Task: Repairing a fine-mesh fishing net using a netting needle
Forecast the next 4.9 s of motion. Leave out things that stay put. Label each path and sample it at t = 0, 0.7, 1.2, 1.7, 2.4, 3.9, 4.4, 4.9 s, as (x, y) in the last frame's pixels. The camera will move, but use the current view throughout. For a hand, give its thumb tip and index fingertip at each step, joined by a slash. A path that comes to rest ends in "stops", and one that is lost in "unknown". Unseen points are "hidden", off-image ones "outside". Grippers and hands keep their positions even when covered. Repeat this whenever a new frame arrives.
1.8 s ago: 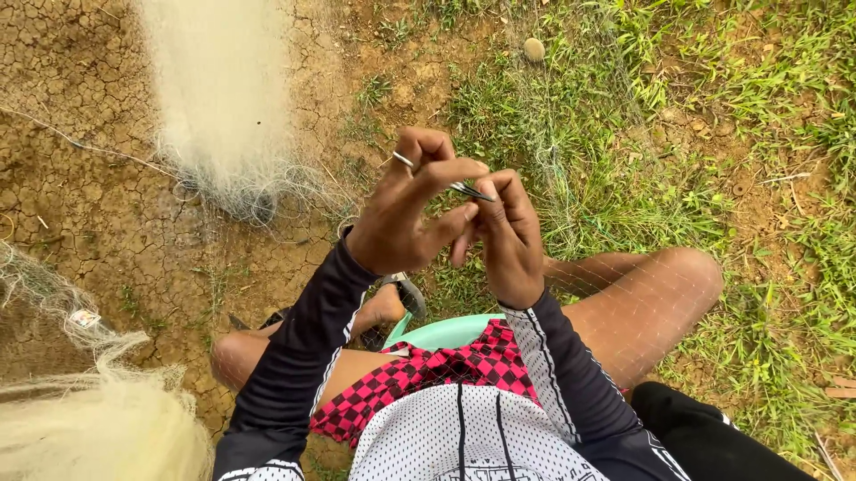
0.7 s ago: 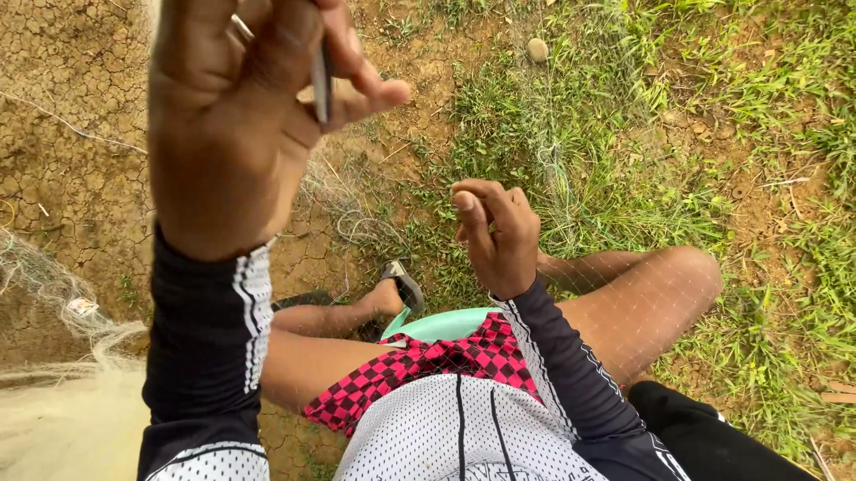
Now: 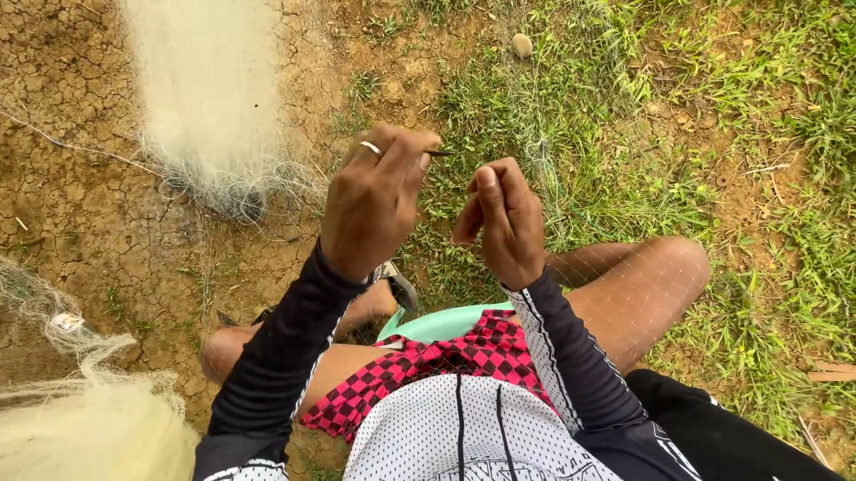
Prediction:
small dark metal netting tool: (433, 152) (475, 171) (409, 60) hidden hidden (439, 275) hidden hidden
transparent fine-mesh fishing net: (559, 184) (557, 177) (556, 175) (556, 169) (556, 170) (538, 174) (521, 165) (528, 164)
left hand: (417, 159)/(438, 151) (460, 173)/(480, 155) (409, 3)/(427, 24) unknown
right hand: (487, 174)/(469, 190) (478, 171)/(462, 185) (453, 180)/(450, 185) (452, 186)/(457, 179) (453, 187)/(447, 174) (460, 205)/(457, 177) (456, 205)/(445, 180) (484, 177)/(476, 168)

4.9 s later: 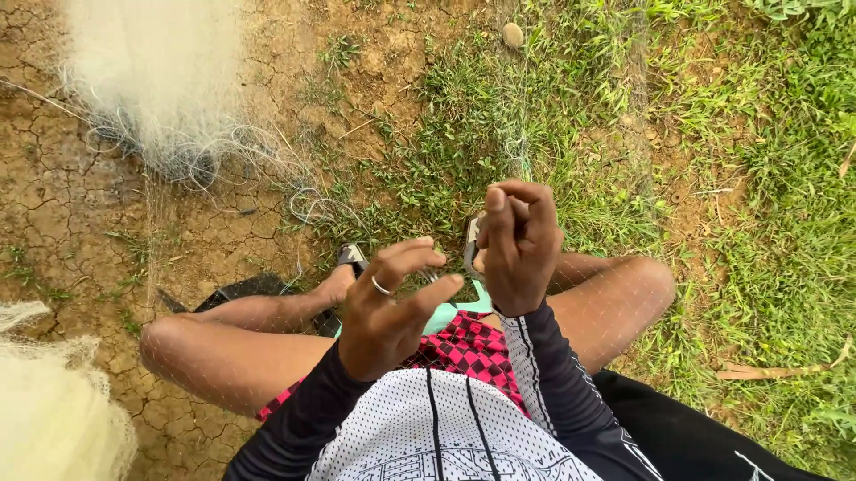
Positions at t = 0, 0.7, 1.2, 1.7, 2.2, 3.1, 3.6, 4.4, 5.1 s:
small dark metal netting tool: hidden (453, 137) (496, 171) (404, 242) hidden hidden hidden (511, 310) (514, 300)
transparent fine-mesh fishing net: (548, 190) (544, 175) (548, 184) (550, 183) (555, 189) (566, 176) (551, 185) (578, 199) (594, 177)
left hand: (440, 286)/(464, 279) (442, 145)/(449, 135) (489, 173)/(507, 151) (393, 225)/(411, 213) (453, 290)/(468, 283) (481, 301)/(503, 288) (508, 332)/(525, 329) (520, 327)/(544, 325) (529, 309)/(554, 313)
right hand: (501, 196)/(491, 184) (508, 187)/(497, 177) (512, 187)/(506, 173) (473, 188)/(473, 179) (474, 209)/(475, 196) (492, 185)/(493, 177) (467, 212)/(493, 158) (485, 232)/(522, 151) (455, 129)/(499, 70)

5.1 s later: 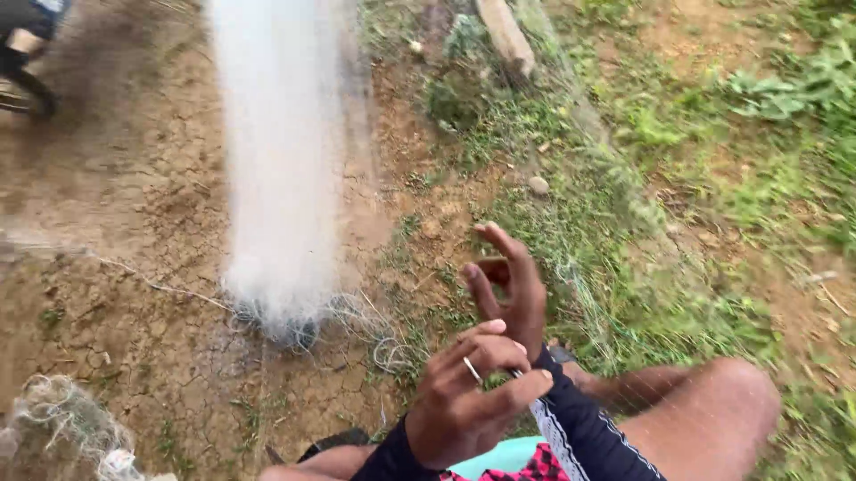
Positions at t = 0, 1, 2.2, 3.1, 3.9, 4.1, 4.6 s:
small dark metal netting tool: (516, 373) hidden (426, 224) (399, 365) (420, 367) hidden hidden
transparent fine-mesh fishing net: (575, 281) (593, 286) (593, 283) (568, 300) (544, 298) (547, 300) (567, 288)
left hand: (530, 378)/(548, 379) (432, 241)/(437, 234) (410, 222)/(416, 208) (385, 362)/(392, 355) (416, 374)/(422, 367) (429, 386)/(430, 378) (485, 397)/(490, 399)
right hand: (468, 265)/(488, 226) (477, 225)/(470, 228) (474, 229)/(462, 233) (435, 326)/(430, 296) (443, 375)/(439, 333) (452, 350)/(459, 303) (454, 291)/(464, 249)

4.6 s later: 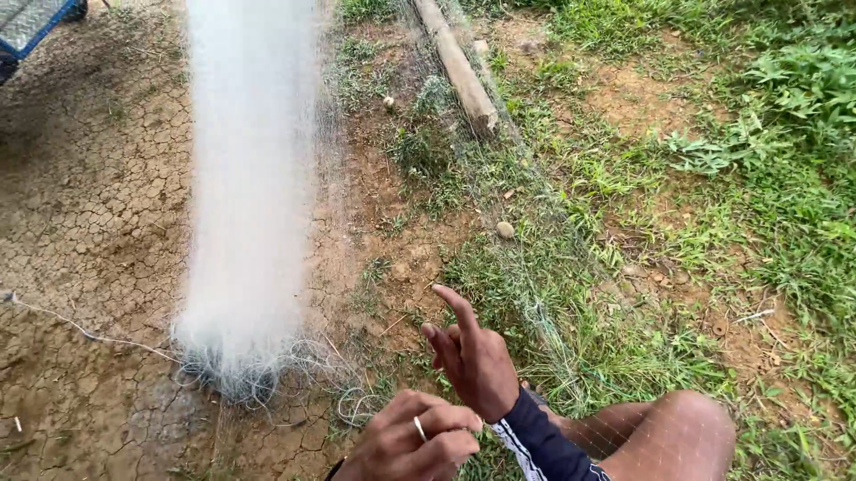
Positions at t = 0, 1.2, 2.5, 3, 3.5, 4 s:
small dark metal netting tool: hidden hidden (405, 268) (404, 271) (432, 276) hidden
left hand: (468, 446)/(472, 448) (394, 285)/(401, 274) (395, 278)/(405, 263) (413, 277)/(408, 234) (419, 278)/(432, 268) (357, 420)/(367, 416)
right hand: (430, 333)/(439, 291) (427, 271)/(418, 301) (426, 266)/(409, 303) (435, 263)/(414, 294) (434, 277)/(413, 304) (428, 343)/(433, 308)

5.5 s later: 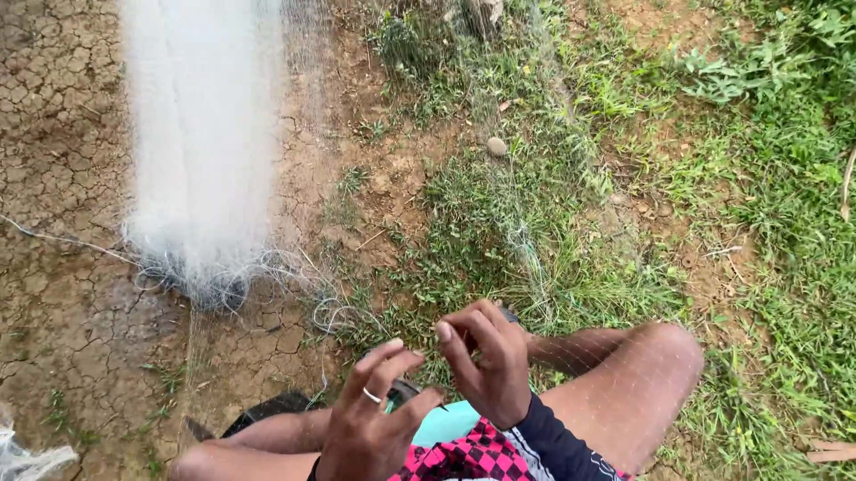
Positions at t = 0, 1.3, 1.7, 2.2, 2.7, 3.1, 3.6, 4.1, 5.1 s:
small dark metal netting tool: hidden hidden hidden (281, 391) (327, 406) (335, 410) (394, 430) (374, 292) (413, 271)
transparent fine-mesh fishing net: (535, 274) (523, 276) (504, 277) (518, 284) (522, 284) (535, 281) (543, 281) (541, 280) (553, 279)
left hand: (429, 401)/(439, 391) (366, 403)/(370, 392) (343, 337)/(351, 328) (281, 390)/(286, 374) (321, 397)/(327, 384) (332, 413)/(339, 387) (395, 416)/(395, 408) (373, 307)/(376, 277) (410, 282)/(410, 261)
right hand: (441, 328)/(444, 331) (382, 349)/(373, 321) (403, 360)/(391, 317) (413, 351)/(408, 327) (358, 349)/(365, 282) (389, 333)/(403, 293) (395, 319)/(403, 318) (426, 319)/(414, 331) (449, 312)/(436, 323)

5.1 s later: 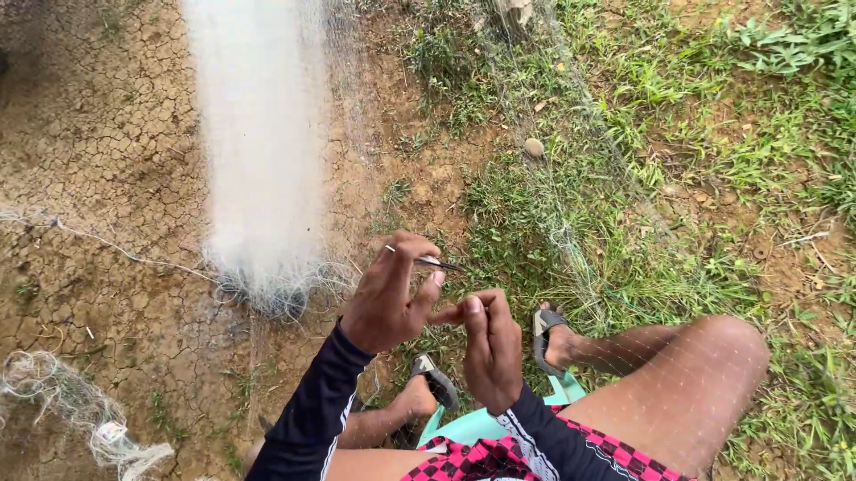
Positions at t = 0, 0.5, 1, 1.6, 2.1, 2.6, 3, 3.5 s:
small dark metal netting tool: (436, 263) (436, 263) (472, 275) (487, 269) (500, 264) (440, 292) (384, 318) (374, 199)
transparent fine-mesh fishing net: (572, 265) (576, 267) (590, 272) (603, 270) (627, 273) (611, 260) (571, 253) (576, 252)
left hand: (434, 274)/(433, 255) (428, 271)/(428, 261) (479, 290)/(469, 260) (491, 283)/(504, 278) (488, 255)/(502, 253) (462, 265)/(486, 252) (366, 315)/(393, 296) (358, 174)/(403, 164)
right hand: (472, 300)/(462, 312) (476, 305)/(467, 314) (495, 301)/(479, 309) (499, 294)/(485, 300) (521, 282)/(504, 287) (476, 286)/(470, 287) (468, 296)/(475, 263) (456, 307)/(467, 267)

